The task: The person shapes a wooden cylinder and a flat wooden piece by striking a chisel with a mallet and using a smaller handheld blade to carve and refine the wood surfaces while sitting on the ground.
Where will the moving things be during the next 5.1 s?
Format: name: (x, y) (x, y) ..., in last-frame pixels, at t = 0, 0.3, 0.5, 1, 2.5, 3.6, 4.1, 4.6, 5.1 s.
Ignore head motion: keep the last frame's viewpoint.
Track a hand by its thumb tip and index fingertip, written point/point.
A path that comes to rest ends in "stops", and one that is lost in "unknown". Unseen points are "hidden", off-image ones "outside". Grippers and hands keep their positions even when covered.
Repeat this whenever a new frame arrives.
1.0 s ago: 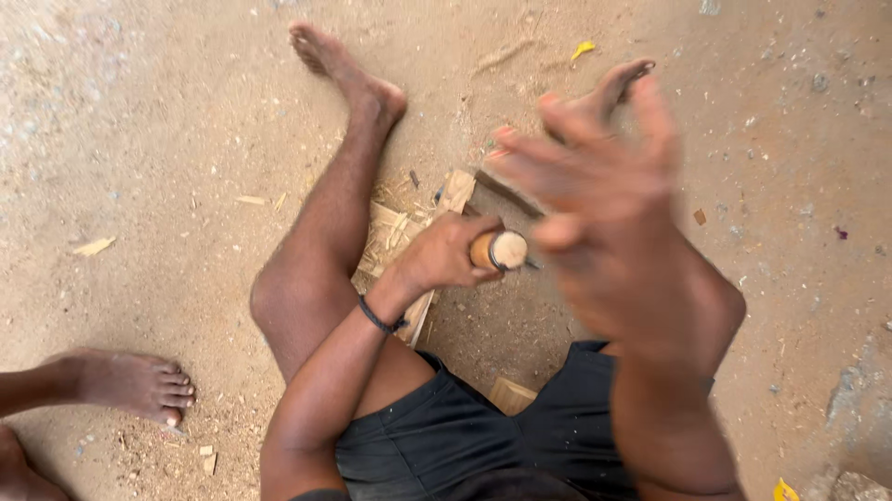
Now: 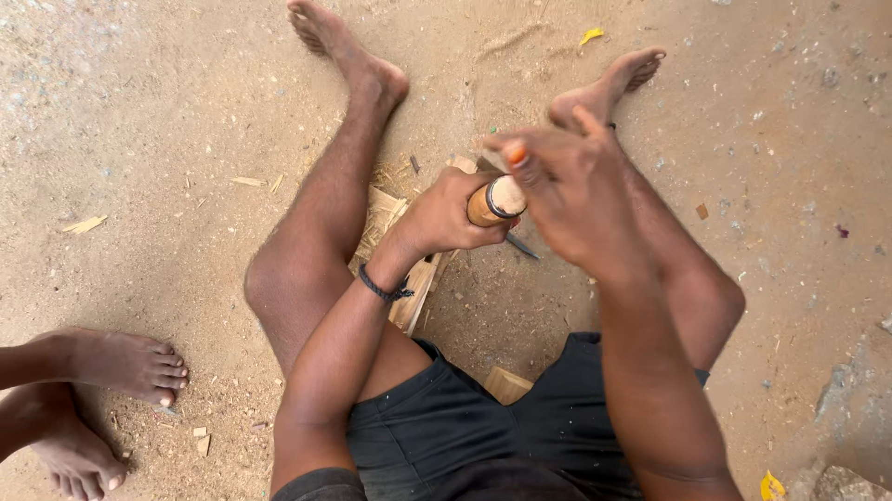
chisel with round wooden handle: (492, 202) (507, 229) (501, 231) (494, 231) (473, 171) (517, 206) (507, 211) (498, 215) (490, 218)
left hand: (501, 228)/(504, 196) (509, 246)/(511, 211) (509, 244)/(506, 215) (496, 256)/(504, 213) (510, 200)/(496, 182) (524, 234)/(522, 201) (509, 251)/(516, 208) (491, 234)/(495, 200) (494, 247)/(483, 228)
right hand: (525, 153)/(496, 148) (577, 148)/(549, 116) (636, 159)/(546, 128) (503, 158)/(475, 155) (625, 156)/(605, 136) (673, 173)/(562, 104) (447, 175)/(454, 164) (419, 168)/(432, 149) (561, 169)/(507, 113)

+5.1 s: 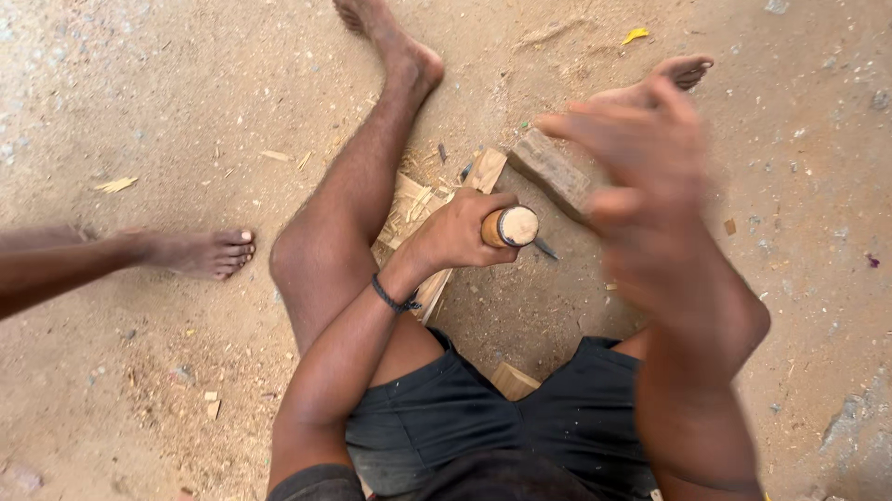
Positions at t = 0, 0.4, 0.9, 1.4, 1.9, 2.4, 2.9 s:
chisel with round wooden handle: (507, 227) (501, 223) (493, 217) (468, 209) (453, 192) (479, 169) hidden
left hand: (508, 256)/(499, 236) (487, 247)/(492, 217) (514, 232)/(504, 216) (505, 209)/(487, 195) (487, 214)/(476, 202) (515, 199)/(502, 178) (521, 227)/(521, 199)
right hand: (589, 196)/(537, 131) (444, 213)/(450, 197) (544, 175)/(526, 173) (589, 287)/(580, 284) (569, 298)/(568, 292) (556, 287)/(557, 281) (409, 177)/(456, 155)

